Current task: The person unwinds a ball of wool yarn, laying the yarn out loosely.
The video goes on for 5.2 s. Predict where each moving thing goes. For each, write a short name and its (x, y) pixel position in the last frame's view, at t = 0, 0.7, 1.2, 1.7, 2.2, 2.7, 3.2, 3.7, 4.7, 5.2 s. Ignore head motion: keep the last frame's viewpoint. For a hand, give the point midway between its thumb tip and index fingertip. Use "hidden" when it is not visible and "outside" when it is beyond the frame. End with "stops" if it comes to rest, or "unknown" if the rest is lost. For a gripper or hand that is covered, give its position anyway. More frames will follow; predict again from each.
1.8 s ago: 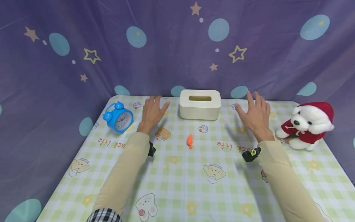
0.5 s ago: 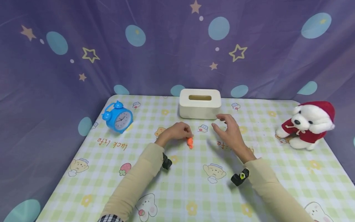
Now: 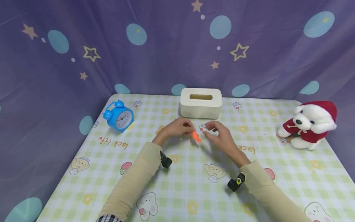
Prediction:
small bundle of orange yarn: (196, 137) (197, 135) (197, 134) (195, 125) (191, 123) (188, 121) (184, 120) (181, 119) (179, 117) (178, 115)
left hand: (190, 131) (192, 129) (191, 128) (187, 119) (183, 118) (180, 117) (176, 116) (173, 116) (170, 114) (169, 113)
right hand: (200, 129) (195, 133) (196, 131) (198, 131) (204, 127) (212, 124) (222, 122) (232, 123) (252, 125) (259, 128)

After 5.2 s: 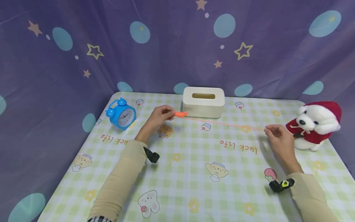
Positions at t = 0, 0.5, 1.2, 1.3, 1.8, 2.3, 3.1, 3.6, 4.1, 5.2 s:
small bundle of orange yarn: (180, 114) (178, 114) (179, 114) (180, 114) (184, 117) (186, 117) (188, 118) (188, 117) (186, 117) (183, 115)
left hand: (171, 112) (169, 111) (170, 111) (171, 112) (175, 113) (177, 113) (179, 114) (178, 114) (177, 113) (175, 113)
right hand: (262, 128) (269, 131) (268, 135) (267, 135) (261, 137) (250, 128) (196, 123) (184, 126) (193, 123) (224, 120)

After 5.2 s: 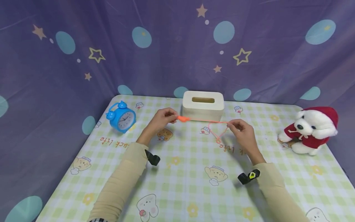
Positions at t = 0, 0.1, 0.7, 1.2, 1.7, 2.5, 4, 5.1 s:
right hand: (224, 124) (226, 123) (233, 125) (250, 125) (271, 127) (266, 134) (210, 123) (191, 124)

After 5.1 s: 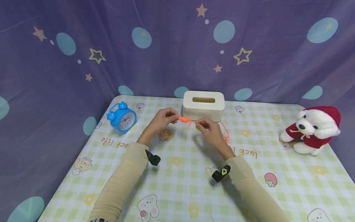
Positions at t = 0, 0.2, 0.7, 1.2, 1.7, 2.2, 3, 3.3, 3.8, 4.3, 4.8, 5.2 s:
small bundle of orange yarn: (185, 120) (184, 120) (182, 119) (182, 119) (181, 119) (179, 118) (177, 118) (178, 118) (181, 117) stops
right hand: (192, 124) (200, 121) (221, 120) (242, 121) (254, 124) (264, 127) (269, 128) (265, 130) (256, 134) (242, 130) (212, 123) (194, 123)

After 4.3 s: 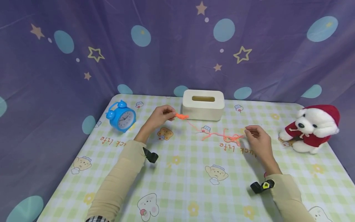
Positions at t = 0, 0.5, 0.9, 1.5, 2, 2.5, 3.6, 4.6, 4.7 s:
right hand: (242, 129) (212, 122) (193, 122) (187, 124) (192, 121) (197, 119) (207, 120) (219, 119) (221, 119)

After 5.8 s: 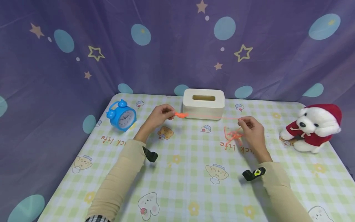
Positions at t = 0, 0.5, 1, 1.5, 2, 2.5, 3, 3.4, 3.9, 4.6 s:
small bundle of orange yarn: (181, 115) (180, 114) (179, 114) (179, 111) (177, 112) (175, 110) (177, 109) (182, 111) (185, 111) (186, 111)
left hand: (172, 112) (171, 112) (170, 112) (169, 111) (169, 109) (166, 107) (167, 107) (173, 109) (175, 109) (176, 108)
right hand: (235, 119) (243, 120) (247, 121) (247, 123) (251, 125) (260, 128) (259, 132) (253, 133) (228, 122) (188, 122)

